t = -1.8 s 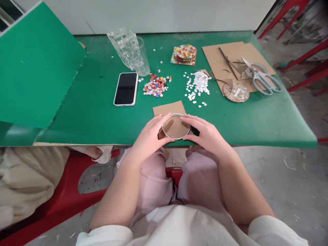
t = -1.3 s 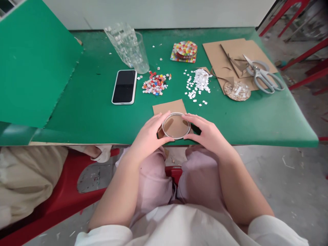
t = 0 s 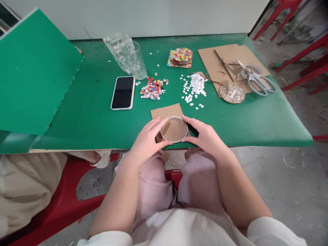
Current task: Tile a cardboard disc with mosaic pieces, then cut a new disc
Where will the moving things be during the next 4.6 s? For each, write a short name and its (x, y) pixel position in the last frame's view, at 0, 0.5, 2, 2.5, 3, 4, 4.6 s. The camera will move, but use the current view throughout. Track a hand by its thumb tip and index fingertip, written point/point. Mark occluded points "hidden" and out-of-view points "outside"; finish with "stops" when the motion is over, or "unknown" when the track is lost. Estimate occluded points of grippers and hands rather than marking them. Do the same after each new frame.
white tape roll: (174, 129) (176, 128) hidden hidden hidden (172, 127) (169, 134)
small brown cardboard sheet: (168, 122) (168, 122) (168, 122) (168, 122) (168, 122) (168, 122) (165, 132)
left hand: (172, 142)/(168, 119) (171, 140)/(167, 118) (205, 122)/(203, 105) unknown
right hand: (183, 138)/(181, 116) (184, 139)/(193, 108) unknown

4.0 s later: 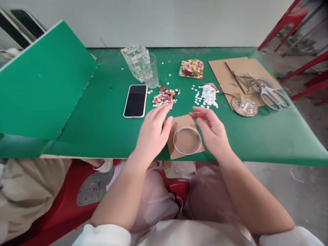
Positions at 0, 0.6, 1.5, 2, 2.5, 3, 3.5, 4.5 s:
white tape roll: (187, 140) (182, 146) (185, 140) (183, 96) (173, 88) (151, 78) (153, 81) (155, 81)
small brown cardboard sheet: (183, 136) (177, 142) (175, 137) (173, 94) (162, 88) (142, 85) (141, 88) (141, 89)
grey-handled scissors: (268, 92) (268, 92) (268, 92) (266, 89) (279, 86) (234, 96) (185, 124) (183, 127)
left hand: (171, 119)/(173, 107) (170, 157)/(152, 144) (173, 133)/(169, 127) (167, 90)/(165, 83) (152, 84)/(152, 82) (116, 81)/(131, 79) (126, 91)/(136, 84) (130, 93)/(135, 86)
right hand: (200, 119)/(194, 109) (197, 128)/(191, 121) (198, 125)/(190, 123) (280, 96)/(280, 93) (277, 93)/(280, 101) (221, 109)/(209, 110) (170, 143)/(168, 135) (177, 139)/(167, 141)

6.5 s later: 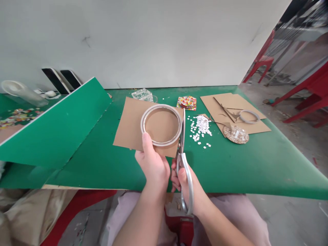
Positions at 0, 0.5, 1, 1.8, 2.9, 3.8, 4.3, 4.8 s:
white tape roll: (161, 125) (162, 125) (164, 126) (171, 128) (168, 127) stops
small brown cardboard sheet: (149, 127) (149, 126) (151, 127) (158, 127) (155, 127) stops
grey-handled scissors: (182, 156) (183, 157) (184, 157) (192, 157) (189, 157) stops
left hand: (145, 133)/(146, 126) (147, 133)/(146, 126) (148, 133)/(148, 126) (154, 134)/(156, 129) (155, 134)/(154, 129) (152, 134)/(151, 126) (152, 135)/(152, 128) (153, 136)/(153, 129)

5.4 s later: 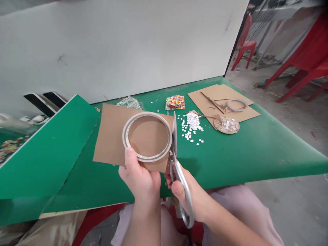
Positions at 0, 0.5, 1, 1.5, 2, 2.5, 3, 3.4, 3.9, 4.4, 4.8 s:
white tape roll: (147, 137) (149, 137) (145, 139) (146, 140) (142, 141) (144, 142) (142, 143) (143, 145) (143, 146) (141, 147) (145, 147)
small brown cardboard sheet: (134, 138) (134, 138) (130, 139) (129, 140) (127, 140) (126, 141) (126, 141) (123, 142) (122, 142) (121, 142) (124, 143)
grey-handled scissors: (176, 163) (178, 162) (177, 164) (179, 164) (178, 165) (179, 164) (180, 167) (179, 166) (181, 166) stops
left hand: (129, 148)/(133, 139) (132, 150)/(135, 141) (128, 149)/(129, 139) (127, 150)/(128, 140) (124, 150)/(123, 140) (126, 152)/(126, 149) (121, 152)/(121, 144) (123, 154)/(121, 149) (123, 155)/(122, 149) (119, 155)/(119, 149) (123, 155)/(122, 150)
right hand: (171, 186)/(164, 177) (167, 178)/(173, 178) (176, 186)/(170, 180) (174, 184)/(176, 181) (184, 189)/(170, 184) (175, 185)/(178, 181) (189, 192)/(170, 183) (183, 194)/(170, 178) (179, 192)/(177, 183) (186, 190)/(181, 184) (189, 192)/(178, 182)

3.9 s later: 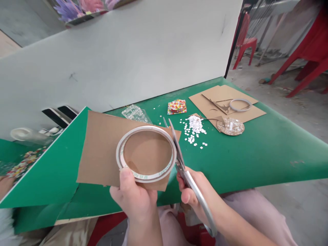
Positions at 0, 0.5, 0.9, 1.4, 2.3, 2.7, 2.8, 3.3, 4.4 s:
white tape roll: (146, 154) (145, 154) (148, 155) (147, 156) (147, 159) (149, 161) (150, 162) (149, 163) (155, 166)
small brown cardboard sheet: (126, 151) (125, 151) (129, 152) (128, 153) (128, 154) (130, 155) (130, 156) (131, 156) (136, 158)
grey-handled scissors: (184, 172) (185, 171) (187, 172) (188, 171) (188, 172) (188, 174) (188, 175) (189, 176) (193, 179)
left hand: (128, 164)/(127, 157) (124, 163)/(124, 158) (128, 163)/(126, 158) (125, 164)/(126, 164) (126, 165)/(125, 161) (126, 164)/(119, 157) (127, 165)/(118, 157) (126, 167)/(123, 160) (131, 164)/(128, 157)
right hand: (182, 200)/(182, 189) (188, 198)/(186, 190) (191, 200)/(182, 188) (186, 193)/(191, 189) (188, 196)/(191, 190) (200, 203)/(185, 192) (201, 204)/(182, 191) (193, 202)/(191, 194) (203, 218)/(193, 197)

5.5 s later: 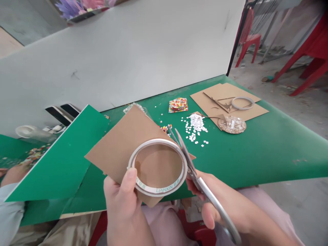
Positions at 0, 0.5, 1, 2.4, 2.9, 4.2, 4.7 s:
white tape roll: (157, 167) (157, 167) (163, 165) (168, 168) (167, 170) (168, 175) (170, 176)
small brown cardboard sheet: (140, 154) (139, 155) (148, 152) (151, 153) (150, 154) stops
grey-handled scissors: (197, 180) (198, 176) (211, 162) (210, 179) (212, 182) (214, 186) (214, 186)
left hand: (135, 162)/(132, 157) (133, 162)/(125, 151) (142, 157)/(131, 144) (151, 158)/(148, 152) (146, 160)/(142, 153) (147, 163)/(145, 153) (147, 167)/(143, 154)
right hand: (211, 221)/(196, 197) (202, 206)/(203, 196) (223, 186)/(210, 185) (212, 203)/(215, 199) (229, 211)/(212, 200) (222, 220)/(215, 205) (218, 221)/(214, 202)

